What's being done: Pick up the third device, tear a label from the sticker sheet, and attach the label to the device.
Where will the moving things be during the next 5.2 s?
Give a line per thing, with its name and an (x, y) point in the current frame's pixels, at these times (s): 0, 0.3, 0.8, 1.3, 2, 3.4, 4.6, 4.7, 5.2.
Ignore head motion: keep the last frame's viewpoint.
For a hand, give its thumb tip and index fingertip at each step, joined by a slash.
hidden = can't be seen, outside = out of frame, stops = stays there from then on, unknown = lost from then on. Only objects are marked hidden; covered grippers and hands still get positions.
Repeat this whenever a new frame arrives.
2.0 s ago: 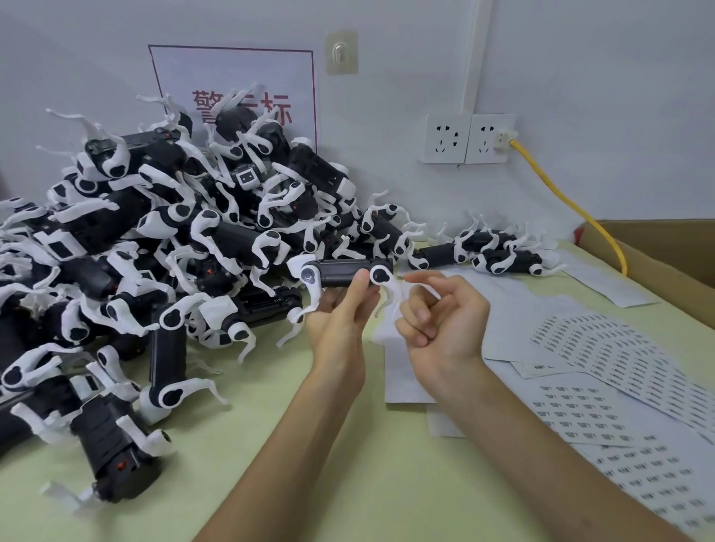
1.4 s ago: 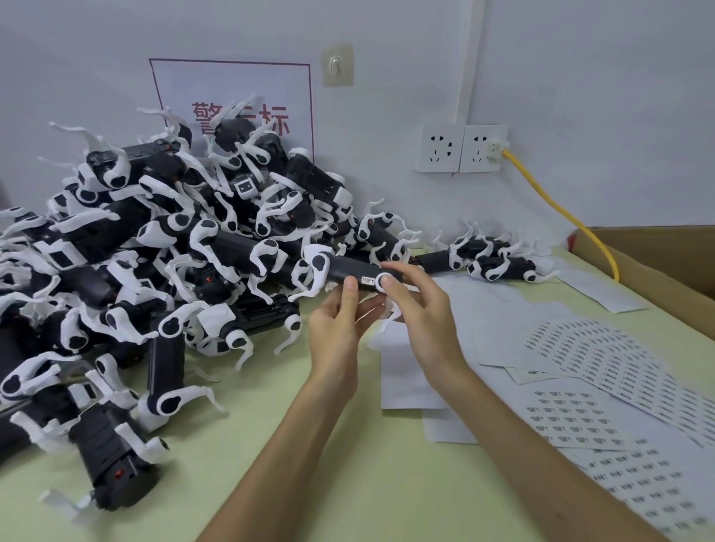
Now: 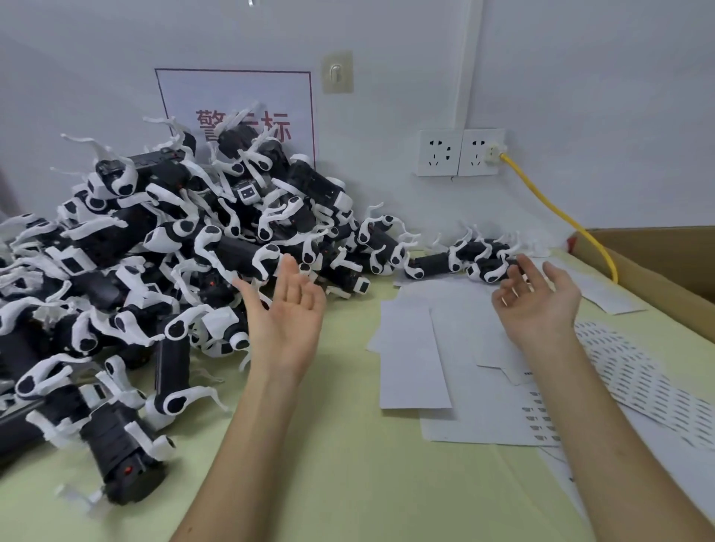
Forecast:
black and white robot dog toy: (238, 255) (240, 253) (291, 264) (298, 263) (339, 273) (411, 298) (352, 285) (368, 290) (348, 297)
left hand: (243, 269)/(298, 256) (273, 270)/(283, 264) (324, 286)/(324, 296) (330, 287)/(328, 296) (365, 299)/(362, 318) (397, 297)/(423, 303) (352, 277)/(376, 283) (380, 293)/(387, 292) (333, 278)/(369, 294)
right hand: (536, 263)/(512, 256) (515, 263)/(495, 260) (449, 269)/(430, 272) (386, 287)/(380, 266) (382, 281)/(371, 266) (424, 269)/(407, 248) (377, 293)/(366, 274) (383, 289)/(378, 285) (398, 338)/(420, 305)

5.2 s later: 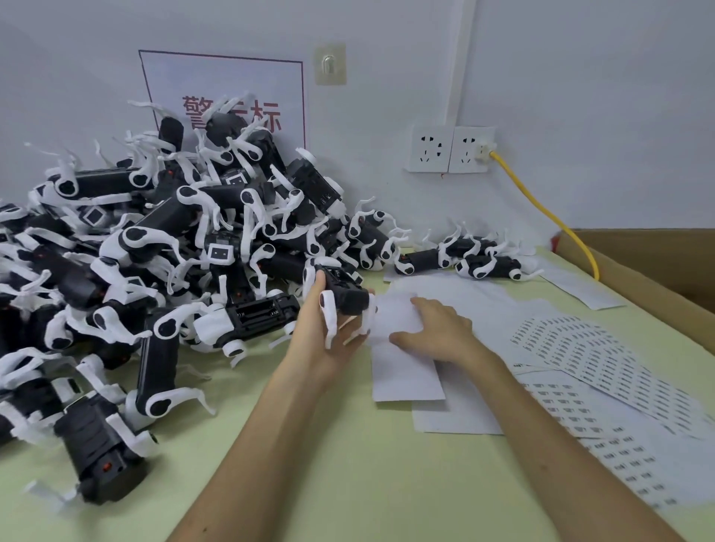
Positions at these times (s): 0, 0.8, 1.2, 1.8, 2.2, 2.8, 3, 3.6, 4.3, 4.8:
black and white robot dog toy: (341, 288) (351, 288) (325, 277) (320, 274) (332, 276) (339, 280) (340, 280) (343, 277) (332, 278) (339, 274)
white sticker sheet: (404, 358) (399, 369) (387, 341) (388, 327) (388, 331) (376, 344) (377, 345) (386, 341) (378, 321) (374, 343)
left hand: (326, 269)/(361, 286) (342, 266)/(371, 291) (310, 261)/(355, 275) (308, 261)/(355, 267) (316, 260)/(362, 269) (325, 262)/(370, 275) (326, 262)/(369, 275) (328, 262)/(373, 274) (318, 260)/(345, 259) (318, 257)/(368, 275)
right hand: (390, 332)/(411, 299) (392, 305)/(391, 296) (368, 296)/(362, 284) (372, 293)/(375, 266) (380, 282)/(378, 270) (378, 285)/(380, 285) (384, 286)/(381, 288) (381, 284)/(381, 283) (409, 265)/(405, 266) (394, 274)/(389, 278)

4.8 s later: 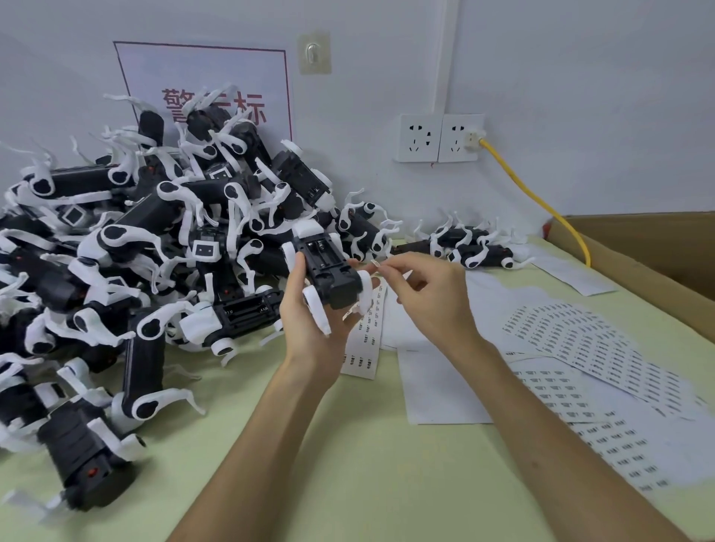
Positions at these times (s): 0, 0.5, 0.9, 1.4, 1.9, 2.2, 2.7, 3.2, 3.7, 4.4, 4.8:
black and white robot dog toy: (327, 267) (340, 269) (360, 275) (361, 274) (328, 269) (321, 261) (319, 256) stops
left hand: (304, 251)/(356, 267) (322, 252)/(363, 262) (344, 256)/(383, 267) (351, 254)/(379, 268) (334, 261)/(342, 267) (327, 262)/(340, 258) (320, 256)/(352, 271) (339, 259)/(371, 270) (339, 260)/(369, 272) (342, 259)/(367, 279) (342, 259)/(365, 281)
right hand: (384, 266)/(380, 269) (385, 265)/(380, 263) (384, 266)/(383, 265) (383, 264)/(384, 266) (390, 257)/(384, 254) (378, 267)/(365, 247) (345, 307)/(327, 272) stops

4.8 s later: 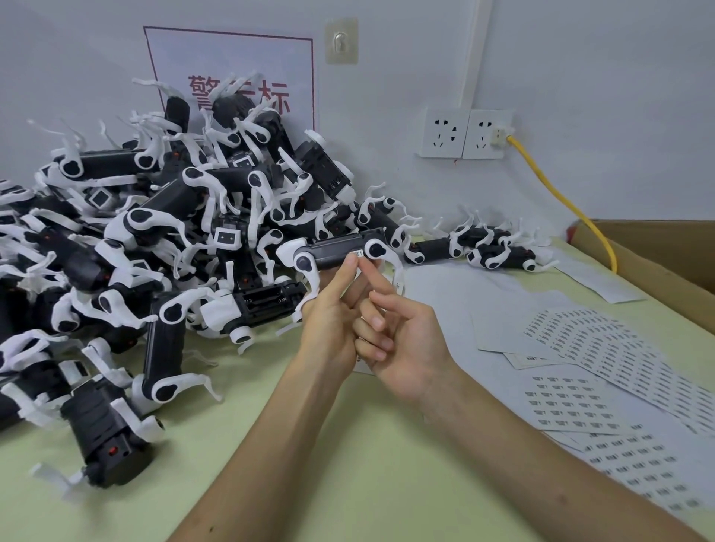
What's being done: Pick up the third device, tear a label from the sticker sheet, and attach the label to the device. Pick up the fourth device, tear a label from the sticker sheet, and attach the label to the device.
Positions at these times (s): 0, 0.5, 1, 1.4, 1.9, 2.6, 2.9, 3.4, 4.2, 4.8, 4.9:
black and white robot dog toy: (338, 249) (335, 251) (328, 254) (329, 250) (323, 256) (358, 263) (355, 266) (523, 228) hidden hidden hidden
black and white robot dog toy: (252, 305) (252, 305) (252, 305) (252, 305) (252, 305) (252, 305) (252, 305) (252, 305) (252, 305) (269, 302) (294, 290)
left hand: (365, 253)/(388, 276) (358, 254)/(375, 274) (352, 260)/(366, 274) (354, 255)/(354, 263) (331, 260)/(351, 269) (371, 262)/(386, 275) (362, 266)/(378, 280) (413, 310)/(434, 313) (295, 285)/(328, 303) (292, 284)/(305, 313) (315, 277)/(324, 302)
right hand: (367, 299)/(349, 261) (366, 298)/(349, 265) (372, 291)/(353, 264) (395, 291)/(367, 286) (382, 299)/(354, 308) (390, 257)/(383, 247) (371, 273)/(368, 260) (558, 248)/(521, 245) (493, 247)/(477, 241) (465, 260)/(450, 257) (458, 260)/(443, 258)

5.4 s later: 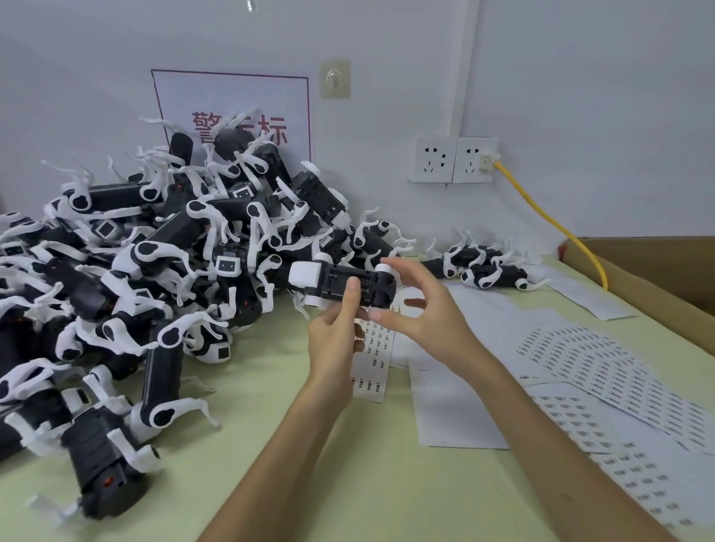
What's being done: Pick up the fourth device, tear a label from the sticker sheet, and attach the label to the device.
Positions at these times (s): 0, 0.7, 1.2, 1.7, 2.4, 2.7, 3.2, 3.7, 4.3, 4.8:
black and white robot dog toy: (343, 283) (369, 278) (367, 284) (391, 301) (327, 294) (329, 295) (330, 295) (337, 296) (346, 300) (343, 303)
white sticker sheet: (373, 355) (373, 355) (373, 355) (373, 355) (364, 351) (370, 356) (371, 360) (373, 367) (373, 375) (377, 374)
left hand: (353, 276)/(374, 302) (365, 286)/(383, 287) (371, 283)/(387, 290) (383, 289)/(404, 307) (308, 277)/(343, 283) (318, 281)/(348, 296) (314, 282)/(348, 297) (323, 286)/(355, 300) (328, 282)/(360, 293) (327, 287)/(358, 302)
right hand: (367, 312)/(380, 262) (382, 296)/(380, 270) (379, 287)/(372, 286) (398, 272)/(382, 284) (352, 362)/(358, 341) (354, 356)/(365, 349) (363, 341)/(359, 323) (364, 338)/(369, 336) (375, 343)/(369, 351) (377, 342)/(388, 356)

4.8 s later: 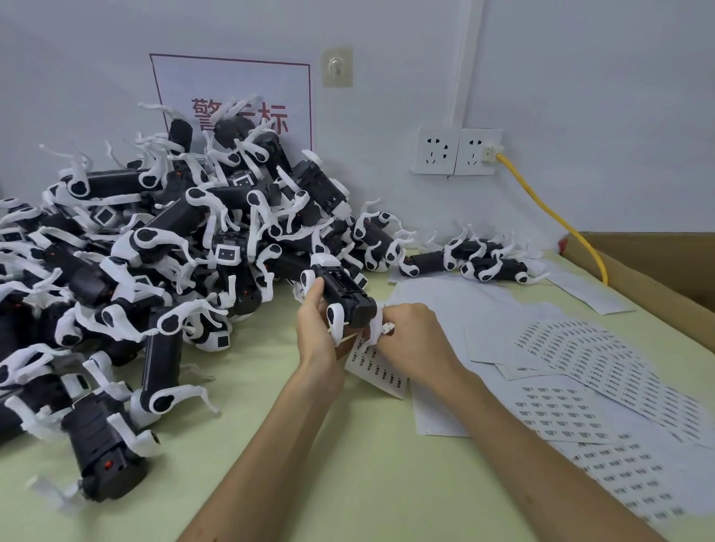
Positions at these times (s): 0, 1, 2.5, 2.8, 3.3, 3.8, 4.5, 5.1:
white sticker sheet: (377, 362) (381, 368) (376, 366) (377, 369) (377, 370) (374, 375) (377, 378) (379, 378)
left hand: (327, 276)/(358, 292) (333, 287)/(355, 304) (321, 287)/(347, 306) (323, 287)/(350, 308) (330, 286)/(352, 304) (324, 286)/(353, 310) (326, 288)/(352, 309) (327, 287)/(358, 305)
right hand: (377, 332)/(387, 347) (376, 331)/(387, 344) (378, 333)/(364, 341) (375, 336)/(364, 341) (373, 343)/(362, 342) (371, 335)/(365, 343) (368, 328)/(365, 344) (382, 333)/(376, 345)

